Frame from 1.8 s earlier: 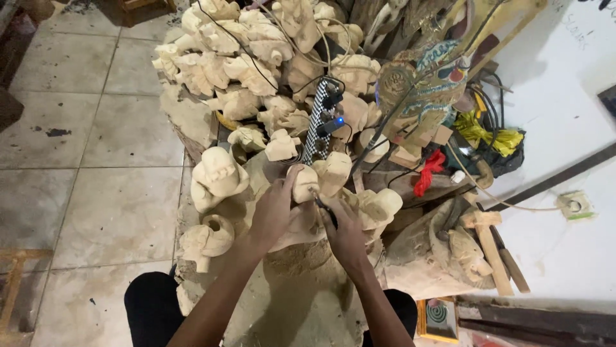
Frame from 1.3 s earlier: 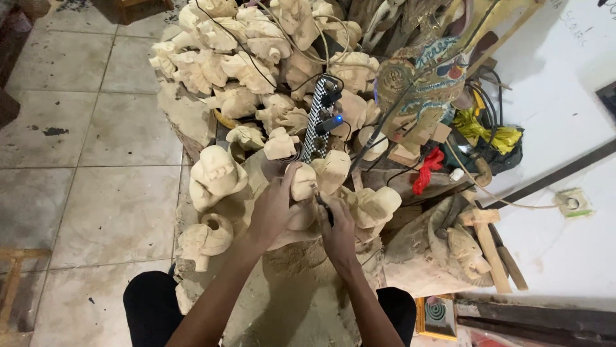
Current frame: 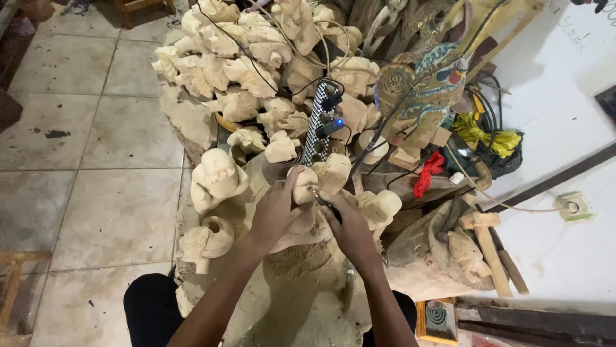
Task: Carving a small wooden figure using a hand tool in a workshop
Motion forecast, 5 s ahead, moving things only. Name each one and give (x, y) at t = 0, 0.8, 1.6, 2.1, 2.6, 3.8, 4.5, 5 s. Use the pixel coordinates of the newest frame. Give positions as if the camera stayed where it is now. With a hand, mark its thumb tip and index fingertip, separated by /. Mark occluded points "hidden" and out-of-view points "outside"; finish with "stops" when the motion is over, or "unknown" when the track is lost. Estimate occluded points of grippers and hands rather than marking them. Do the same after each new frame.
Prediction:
left hand: (299, 209)/(296, 165) (303, 207)/(298, 166) (308, 206)/(298, 165) (306, 205)/(298, 166) (306, 205)/(298, 167) (317, 221)/(315, 175) (303, 216)/(310, 172) (305, 214)/(311, 166)
right hand: (325, 208)/(322, 201) (323, 207)/(321, 199) (326, 209)/(325, 202) (320, 208)/(319, 201) (315, 211)/(313, 204) (336, 206)/(334, 195) stops

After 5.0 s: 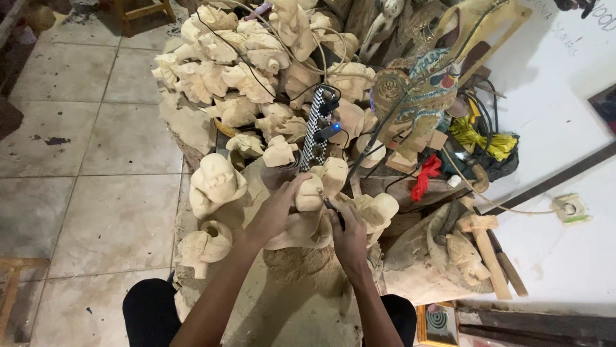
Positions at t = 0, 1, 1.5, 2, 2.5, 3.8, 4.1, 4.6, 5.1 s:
left hand: (303, 217)/(309, 169) (307, 215)/(308, 170) (313, 213)/(311, 171) (317, 215)/(313, 172) (311, 216)/(312, 171) (312, 217)/(311, 173) (313, 217)/(314, 172) (313, 214)/(302, 165) (316, 219)/(305, 169)
right hand: (329, 208)/(330, 200) (333, 206)/(331, 197) (329, 207)/(329, 198) (329, 206)/(329, 195) (328, 205)/(326, 195) (321, 201)/(316, 197) (319, 204)/(315, 202) (332, 203)/(327, 199) (327, 208)/(325, 202)

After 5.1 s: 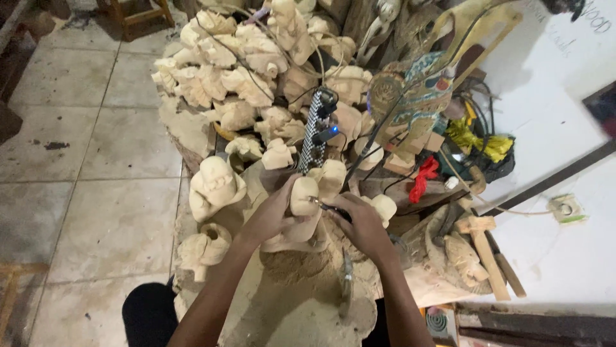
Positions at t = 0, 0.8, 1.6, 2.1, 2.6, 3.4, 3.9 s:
black rotary carving tool: (331, 209) (328, 198) (328, 198) (326, 194) (326, 195) (328, 219) (328, 220)
left hand: (315, 221)/(303, 172) (318, 224)/(302, 184) (314, 224)/(301, 186) (312, 225)/(300, 184) (312, 228)/(300, 185) (311, 227)/(300, 188) (308, 231)/(301, 191)
right hand: (325, 210)/(324, 204) (322, 197)/(319, 194) (325, 197)/(321, 192) (323, 195)/(321, 193) (320, 195)/(318, 194) (322, 216)/(319, 208) (323, 213)/(321, 204)

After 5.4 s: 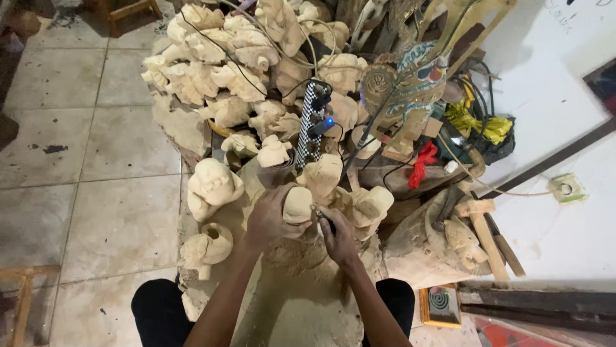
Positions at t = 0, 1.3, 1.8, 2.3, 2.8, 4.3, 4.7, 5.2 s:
black rotary carving tool: (326, 221) (329, 199) (327, 195) (324, 191) (324, 193) (330, 199) (326, 206) (324, 210)
right hand: (321, 217)/(316, 207) (320, 196)/(317, 194) (317, 191)/(316, 194) (314, 192)/(315, 190) (311, 191)/(310, 190) (318, 197)/(320, 202) (319, 202)/(319, 205) (318, 207)/(314, 206)

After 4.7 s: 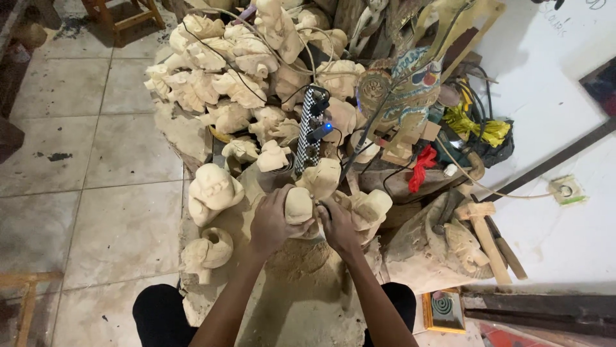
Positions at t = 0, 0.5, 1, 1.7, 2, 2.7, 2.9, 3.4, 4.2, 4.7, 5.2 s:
black rotary carving tool: (325, 210) (323, 213) (335, 194) (328, 197) (328, 200) (324, 211) (324, 211) (328, 209) stops
left hand: (310, 224)/(293, 187) (310, 225)/(294, 187) (308, 230)/(296, 186) (305, 233)/(291, 191) (305, 232)/(291, 190) (305, 232)/(291, 192) (306, 231)/(293, 190) (296, 224)/(281, 200) (312, 213)/(292, 186) (312, 209)/(292, 186) (312, 207)/(293, 180)
right hand: (318, 206)/(318, 209) (316, 210)/(313, 210) (324, 195)/(324, 184) (330, 207)/(322, 186) (338, 209)/(328, 193) (330, 222)/(323, 211) (328, 221)/(324, 210) (330, 217)/(321, 199) (326, 215)/(317, 200) (327, 218)/(318, 204) (332, 218)/(323, 202)

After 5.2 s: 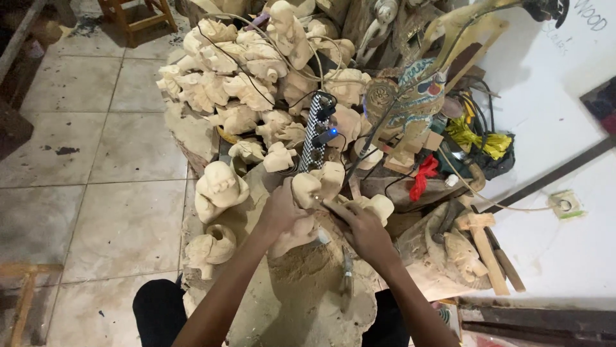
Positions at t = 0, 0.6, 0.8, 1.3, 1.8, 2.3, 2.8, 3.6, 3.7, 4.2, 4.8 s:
left hand: (316, 209)/(298, 182) (309, 214)/(307, 171) (306, 212)/(300, 173) (311, 209)/(299, 169) (302, 218)/(295, 172) (305, 215)/(293, 170) (308, 218)/(300, 173) (309, 219)/(301, 173) (310, 220)/(300, 174) (310, 219)/(300, 173) (309, 215)/(299, 171)

